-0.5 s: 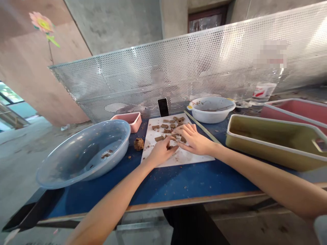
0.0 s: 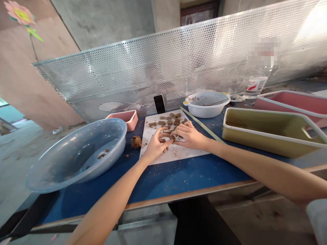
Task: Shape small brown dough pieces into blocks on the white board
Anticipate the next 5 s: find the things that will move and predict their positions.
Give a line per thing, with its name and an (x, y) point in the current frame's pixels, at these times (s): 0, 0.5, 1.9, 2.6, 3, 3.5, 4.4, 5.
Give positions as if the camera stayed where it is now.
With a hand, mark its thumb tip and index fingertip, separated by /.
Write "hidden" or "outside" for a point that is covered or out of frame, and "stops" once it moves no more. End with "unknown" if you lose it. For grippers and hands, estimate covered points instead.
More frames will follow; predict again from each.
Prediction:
brown dough lump: (165, 144) (165, 144) (158, 142) stops
small brown dough block: (173, 138) (173, 137) (172, 140) (172, 144) (172, 145) (172, 144) (172, 142) (175, 144)
left hand: (176, 140)/(169, 129) (176, 140)/(169, 129) (158, 131)/(160, 129) stops
right hand: (172, 142)/(172, 135) (172, 143)/(172, 139) (172, 144)/(169, 140) (171, 148)/(171, 146) (172, 148)/(169, 147) (172, 146)/(169, 144) (172, 145)/(169, 143) (170, 147)/(174, 146)

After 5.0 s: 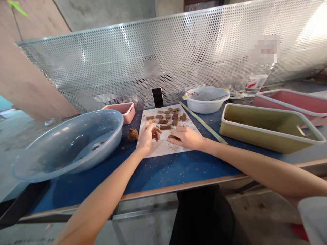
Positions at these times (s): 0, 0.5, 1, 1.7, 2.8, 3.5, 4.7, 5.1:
brown dough lump: (155, 135) (156, 135) (163, 136) (163, 143) stops
small brown dough block: (172, 137) (172, 137) (171, 131) (170, 134) (169, 131) stops
left hand: (156, 125)/(156, 122) (156, 125)/(157, 122) (176, 135)/(167, 120) (172, 129)/(167, 120) (169, 128)/(161, 118) (171, 130)/(167, 122) (170, 129)/(164, 120) (172, 129)/(165, 120)
right hand: (167, 141)/(171, 140) (168, 139)/(171, 140) (170, 136)/(170, 133) (167, 137)/(172, 137) (168, 133)/(170, 133) (168, 136)/(166, 129) (167, 136)/(168, 132) (168, 135)/(167, 129)

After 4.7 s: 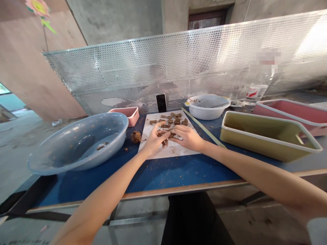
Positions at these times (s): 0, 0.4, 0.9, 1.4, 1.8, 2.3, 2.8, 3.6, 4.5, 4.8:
brown dough lump: (165, 143) (165, 143) (166, 143) (166, 143) (165, 144) (167, 146) (165, 143) (164, 143) (162, 137) (162, 137)
left hand: (172, 132)/(167, 124) (174, 133)/(167, 124) (172, 130)/(169, 125) (174, 132)/(169, 133) (174, 133)/(172, 130) (176, 135)/(173, 131) (174, 133)/(169, 123) (173, 132)/(170, 124) (166, 130)/(163, 124) (165, 130)/(162, 124)
right hand: (169, 139)/(170, 136) (170, 138)/(169, 133) (169, 139)/(171, 140) (168, 143)/(173, 139) (170, 138)/(171, 139) (170, 142)/(172, 139) (169, 139)/(172, 140) (171, 134)/(175, 140) (171, 132)/(174, 139) (168, 138)/(172, 136)

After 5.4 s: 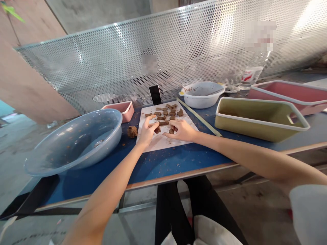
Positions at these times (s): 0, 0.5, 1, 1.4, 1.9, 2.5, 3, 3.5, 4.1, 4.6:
brown dough lump: (157, 130) (158, 130) (156, 129) (156, 129) (156, 129) (158, 130) (161, 137) stops
small brown dough block: (171, 131) (168, 131) (168, 129) (168, 129) (167, 130) (167, 127) stops
left hand: (160, 123)/(157, 117) (160, 123)/(157, 117) (157, 122)/(153, 116) (158, 122)/(152, 116) (157, 123)/(153, 116) (158, 130)/(163, 122) (168, 126)/(168, 126) (168, 125)/(167, 130) (168, 125)/(168, 126) (168, 124)/(167, 131)
right hand: (162, 135)/(174, 131) (163, 135)/(162, 134) (164, 131)/(164, 133) (164, 134)/(161, 128) (163, 133)/(162, 133) (166, 131)/(164, 127) stops

